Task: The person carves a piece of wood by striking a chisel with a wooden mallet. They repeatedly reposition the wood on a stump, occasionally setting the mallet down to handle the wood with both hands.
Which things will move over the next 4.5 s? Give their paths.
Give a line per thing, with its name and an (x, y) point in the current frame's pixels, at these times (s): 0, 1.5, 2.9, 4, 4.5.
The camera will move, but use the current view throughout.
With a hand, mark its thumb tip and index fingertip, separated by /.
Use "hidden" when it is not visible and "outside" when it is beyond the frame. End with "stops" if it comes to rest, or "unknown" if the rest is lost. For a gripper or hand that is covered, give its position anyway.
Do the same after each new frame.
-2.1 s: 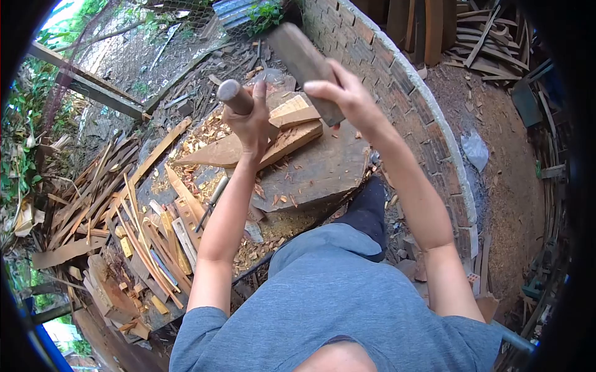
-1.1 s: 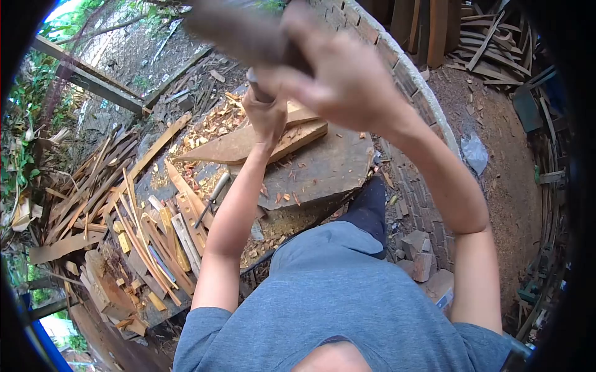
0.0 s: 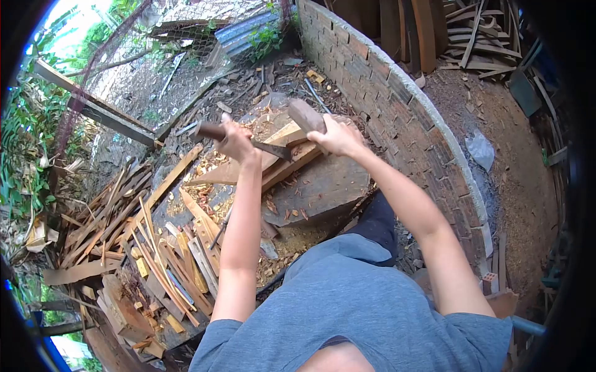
wood-handled chisel: (244, 141) (276, 115) (256, 132) (257, 113) (262, 112)
left hand: (228, 115)/(232, 125) (291, 95)/(285, 105) (269, 110)/(261, 122) (262, 83)/(264, 99) (271, 86)/(270, 102)

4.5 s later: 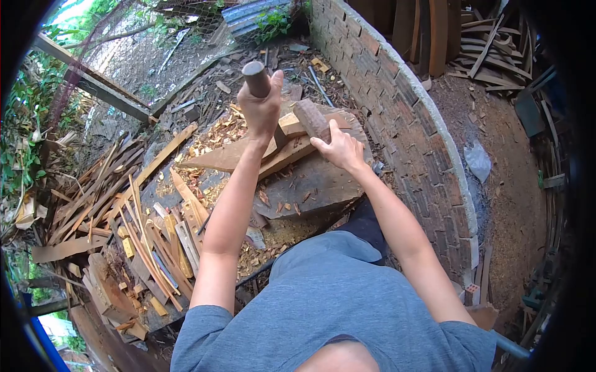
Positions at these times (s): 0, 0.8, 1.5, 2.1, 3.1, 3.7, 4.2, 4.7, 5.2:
wood-handled chisel: (264, 100) (273, 99) (276, 126) (243, 113) (227, 164) (182, 130) (247, 99) (257, 102) (256, 101)
wooden block mallet: (314, 123) (276, 52) (317, 122) (315, 124) (328, 120) (315, 129) stops
left hand: (278, 74)/(275, 90) (294, 90)/(288, 88) (302, 113)/(292, 123) (251, 81)/(244, 92) (246, 177)/(232, 147) (203, 104)/(197, 111) (259, 67)/(255, 79) (268, 69)/(262, 82) (266, 69)/(262, 85)
right hand: (312, 141)/(334, 122) (290, 85)/(312, 53) (314, 137)/(330, 125) (316, 143)/(335, 129) (323, 127)/(329, 128) (320, 147)/(332, 125) (317, 147)/(333, 129) stops

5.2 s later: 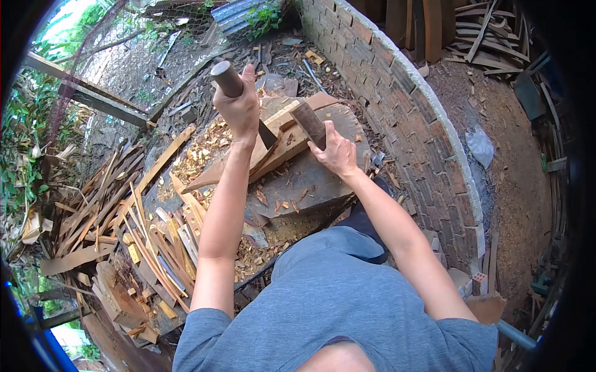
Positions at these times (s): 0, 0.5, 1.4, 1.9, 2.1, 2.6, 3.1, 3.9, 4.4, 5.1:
wood-handled chisel: (242, 102) (247, 107) (240, 106) (249, 94) (256, 94) (285, 93) (282, 92) (265, 105) (263, 99) (232, 132)
wooden block mallet: (310, 126) (310, 126) (310, 126) (310, 126) (310, 126) (320, 106) (282, 40) (256, 47) (244, 43) (304, 99)
left hand: (249, 69)/(247, 86) (259, 76)/(252, 89) (249, 73)/(247, 88) (255, 59)/(252, 73) (268, 60)/(255, 71) (301, 76)/(280, 74) (298, 80)/(280, 74) (281, 88)/(265, 76) (279, 87)/(265, 74) (208, 106)/(215, 119)

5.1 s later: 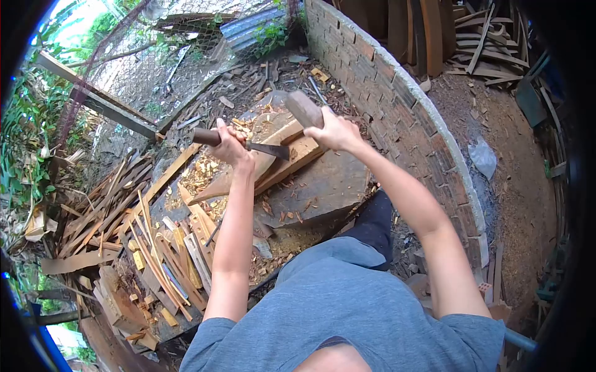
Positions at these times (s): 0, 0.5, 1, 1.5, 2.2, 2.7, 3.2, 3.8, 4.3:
wood-handled chisel: (240, 143) (249, 149) (229, 181) (226, 182) (225, 188) (220, 183) (237, 182) (249, 171) (233, 125)
wooden block mallet: (308, 113) (313, 128) (336, 144) (344, 144) (355, 141) (351, 141) stops
curved carved wood piece: (262, 158) (262, 160) (266, 153) (264, 155) (257, 158) (263, 157) (273, 148) stops
left hand: (219, 118)/(225, 131) (269, 150)/(257, 138) (255, 186)/(247, 151) (253, 186)/(248, 152) (244, 197)/(230, 160) (246, 179)/(235, 157) (263, 187)/(260, 156) (275, 172)/(273, 143) (253, 100)/(246, 102)
right hand: (308, 133)/(325, 114) (313, 147)/(328, 128) (327, 160)/(349, 147) (334, 155)/(350, 144) (348, 145)/(353, 141) (346, 143)/(350, 141) (346, 142)/(349, 143) (344, 142)/(349, 144) (341, 143)/(346, 144)

